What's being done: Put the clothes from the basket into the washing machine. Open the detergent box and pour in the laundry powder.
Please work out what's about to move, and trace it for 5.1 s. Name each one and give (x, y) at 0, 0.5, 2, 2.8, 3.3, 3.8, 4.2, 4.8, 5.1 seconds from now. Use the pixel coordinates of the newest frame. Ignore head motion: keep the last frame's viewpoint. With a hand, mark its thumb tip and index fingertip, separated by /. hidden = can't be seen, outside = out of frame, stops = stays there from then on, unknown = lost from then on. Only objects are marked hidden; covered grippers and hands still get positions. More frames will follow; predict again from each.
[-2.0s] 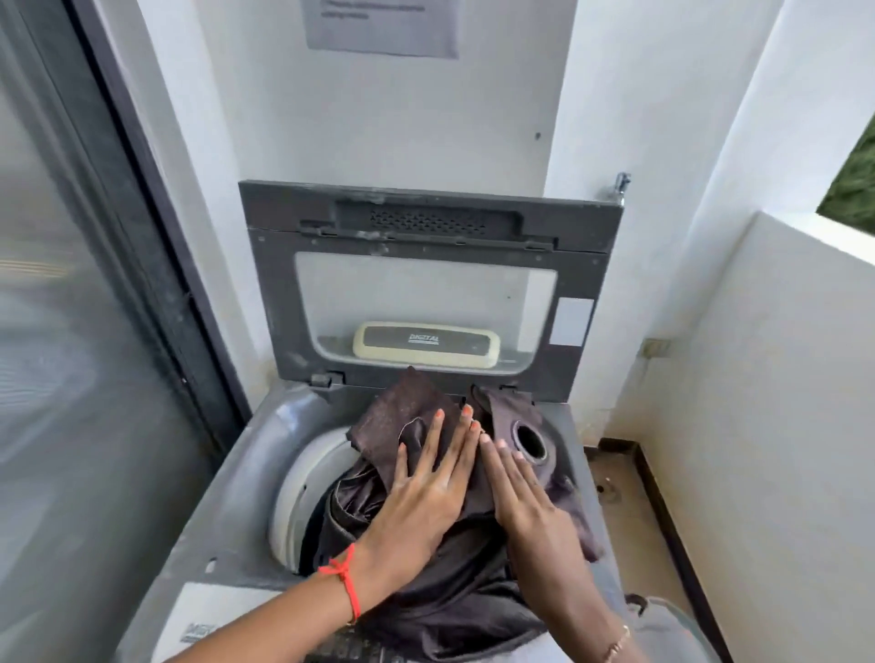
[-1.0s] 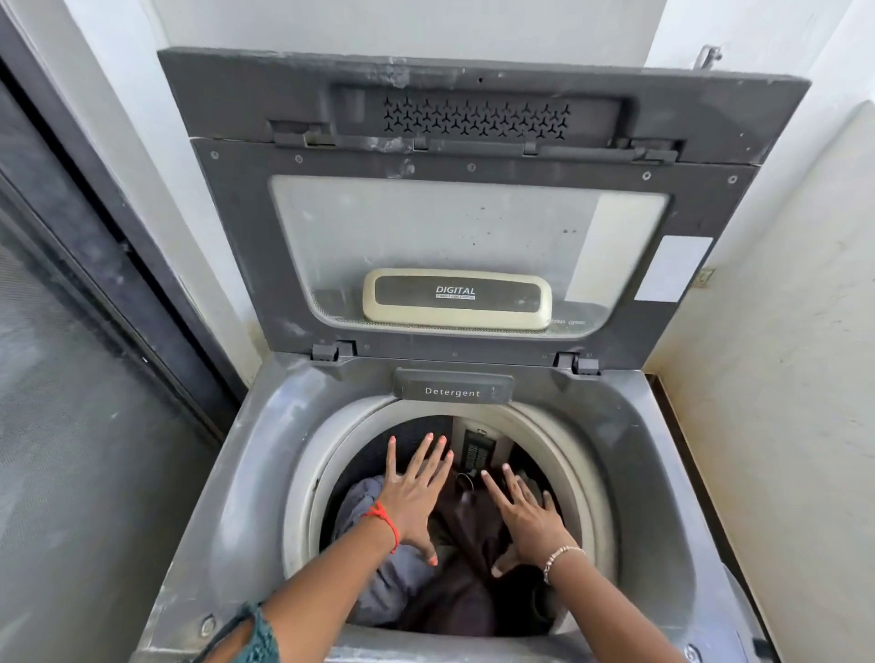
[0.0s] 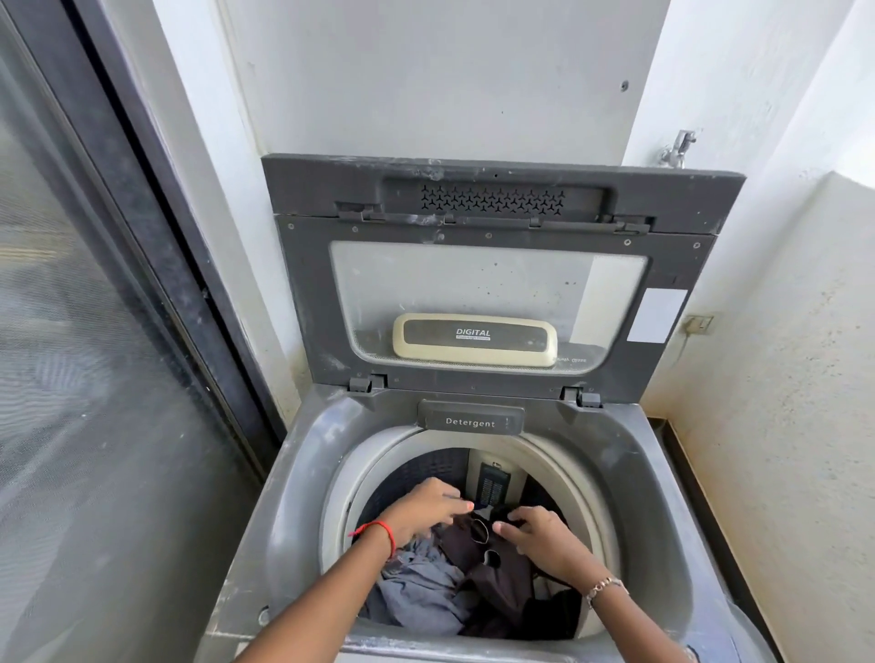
left hand: (474, 504)/(468, 500) (458, 412)/(452, 440) (435, 401)/(443, 422) (436, 400)/(444, 413) (436, 408)/(424, 424) (434, 436)/(437, 443) (440, 457)/(427, 475) (637, 411)/(639, 426) outside
right hand: (494, 522)/(513, 530) (499, 420)/(500, 437) (495, 409)/(501, 417) (499, 409)/(501, 413) (499, 411)/(503, 415) (507, 442)/(510, 440) (509, 460)/(513, 468) outside outside

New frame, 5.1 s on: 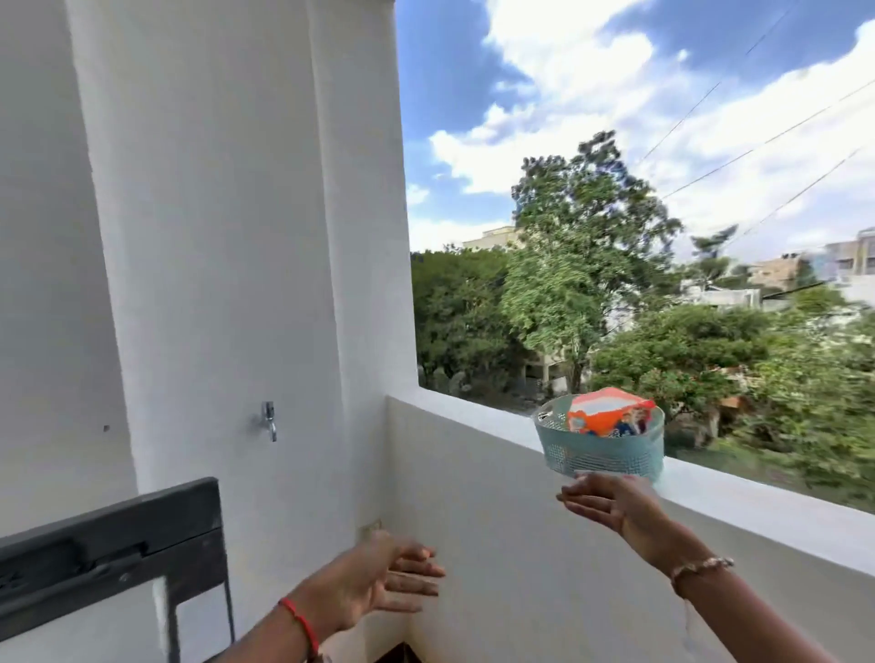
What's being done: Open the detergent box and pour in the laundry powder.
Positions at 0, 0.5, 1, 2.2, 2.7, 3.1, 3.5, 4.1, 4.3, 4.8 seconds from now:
orange laundry powder packet: (610, 414) (611, 412) (610, 405) outside outside outside outside outside outside outside
left hand: (422, 560)/(433, 565) (575, 424)/(571, 406) (568, 397)/(571, 399) outside outside outside outside outside outside outside
right hand: (582, 481)/(574, 484) (645, 418)/(644, 404) (638, 386)/(633, 384) outside outside outside outside outside outside outside

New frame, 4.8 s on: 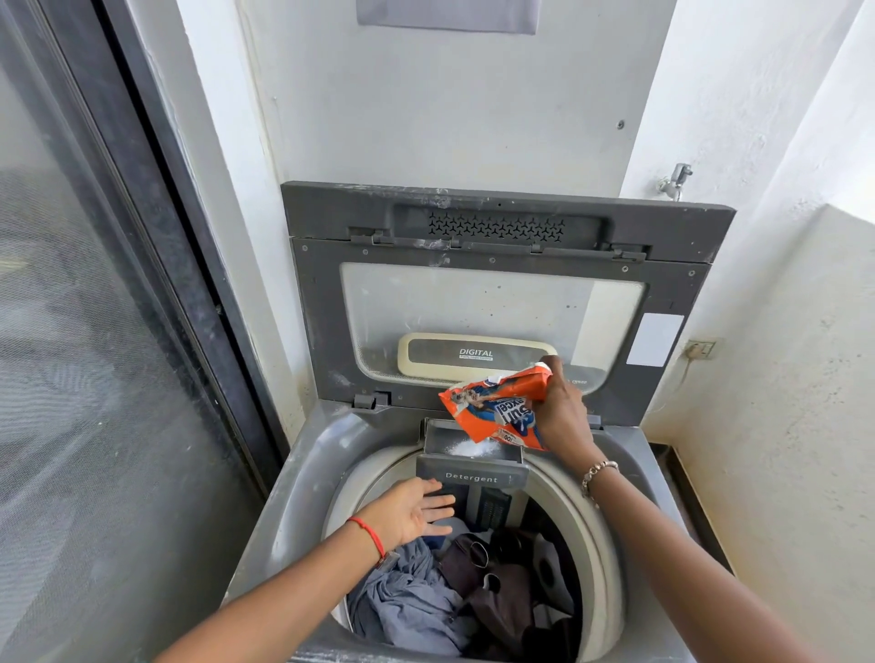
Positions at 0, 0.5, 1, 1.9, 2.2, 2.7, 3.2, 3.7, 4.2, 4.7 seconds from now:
orange laundry powder packet: (499, 405) (521, 416) (572, 415) (522, 417) (630, 401) outside outside outside outside hidden
left hand: (432, 491)/(445, 490) (452, 497)/(464, 498) (553, 491)/(558, 498) (514, 485)/(515, 499) (580, 450)/(568, 446) outside outside outside outside (429, 489)/(424, 453)
right hand: (548, 400)/(538, 366) (556, 405)/(564, 382) (587, 404)/(604, 385) (553, 403)/(556, 372) (637, 401)/(645, 388) outside outside outside outside (534, 488)/(553, 463)

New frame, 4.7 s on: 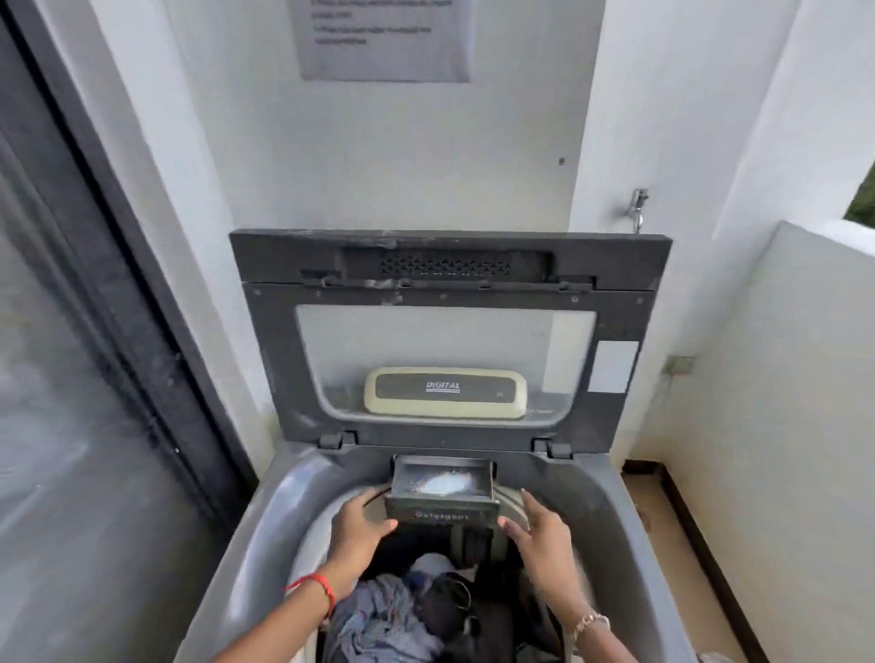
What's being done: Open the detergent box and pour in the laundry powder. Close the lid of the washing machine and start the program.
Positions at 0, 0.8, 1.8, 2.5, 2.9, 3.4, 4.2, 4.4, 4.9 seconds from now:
grey detergent drawer: (442, 495) (445, 482) (442, 474) stops
washing machine lid: (446, 344) (446, 344) (446, 344) (459, 348) (457, 360) (445, 500) (439, 556) (439, 562) (437, 570)
left hand: (394, 532)/(390, 493) (393, 463)/(394, 467) (414, 340)/(401, 287) (411, 274)/(400, 220) (390, 299)/(387, 256) (364, 644)/(381, 514) outside/(394, 629) outside/(394, 631) outside/(387, 632)
right hand: (500, 525)/(521, 497) (497, 471)/(488, 476) (463, 305)/(472, 297) (453, 260)/(465, 224) (473, 287)/(477, 272) outside/(461, 521) outside/(456, 615) outside/(457, 614) outside/(524, 606)

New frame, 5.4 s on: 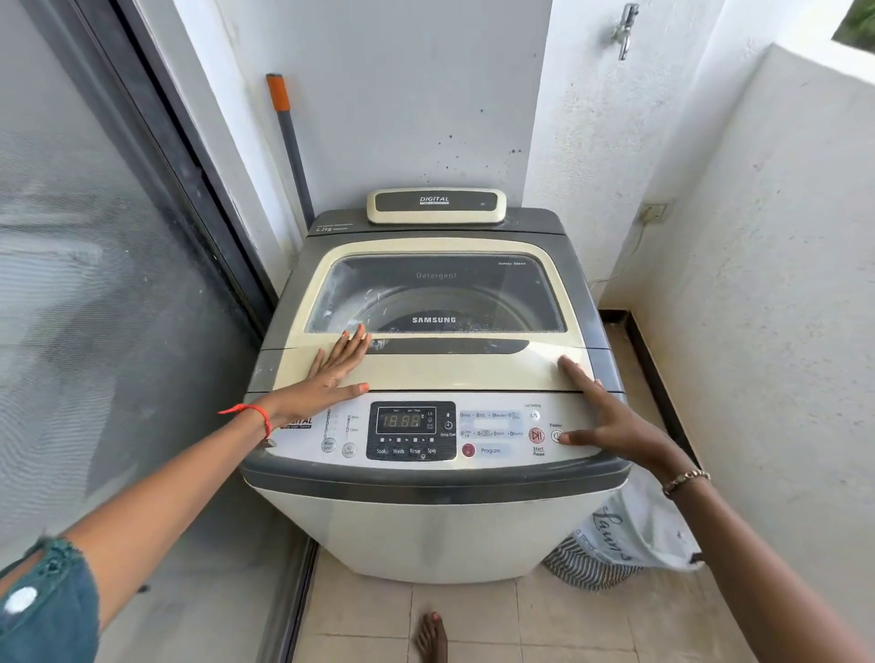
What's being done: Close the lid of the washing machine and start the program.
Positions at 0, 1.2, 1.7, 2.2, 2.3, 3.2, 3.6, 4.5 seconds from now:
left hand: (379, 388)/(375, 333) (387, 413)/(376, 331) (387, 424)/(374, 333) (388, 399)/(371, 336) (380, 393)/(370, 337) (398, 373)/(410, 365) (403, 381)/(427, 378) (393, 379)/(417, 369)
right hand: (556, 439)/(559, 360) (525, 431)/(557, 356) (405, 448)/(466, 359) (390, 441)/(457, 359) (390, 443)/(457, 360) (391, 435)/(441, 369) (399, 428)/(445, 376) (430, 436)/(445, 382)

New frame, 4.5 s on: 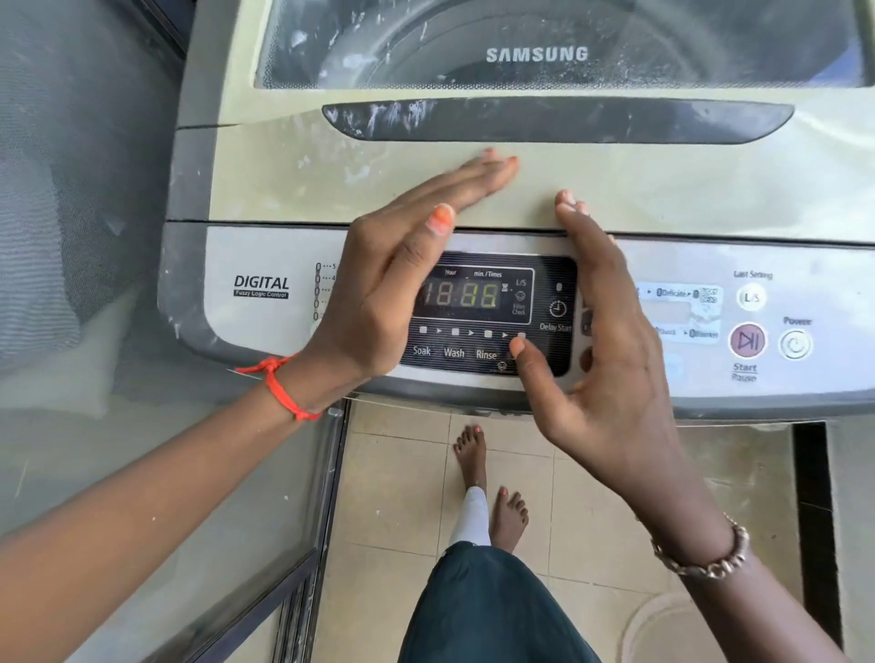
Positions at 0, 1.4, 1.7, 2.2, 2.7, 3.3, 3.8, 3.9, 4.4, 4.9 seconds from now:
left hand: (447, 207)/(498, 180) (430, 179)/(431, 92) (442, 189)/(440, 93) (451, 199)/(430, 75) (423, 213)/outside (424, 212)/(383, 9) (424, 155)/(381, 28) (422, 154)/(383, 31) (422, 150)/(383, 43) (424, 145)/(384, 39)
right hand: (519, 328)/(563, 214) (732, 327)/outside (726, 337)/outside (711, 341)/outside (715, 171)/outside (719, 116)/(762, 7) (722, 112)/(753, 24) (719, 112)/(750, 24) (717, 118)/(743, 37) (721, 113)/(742, 44)

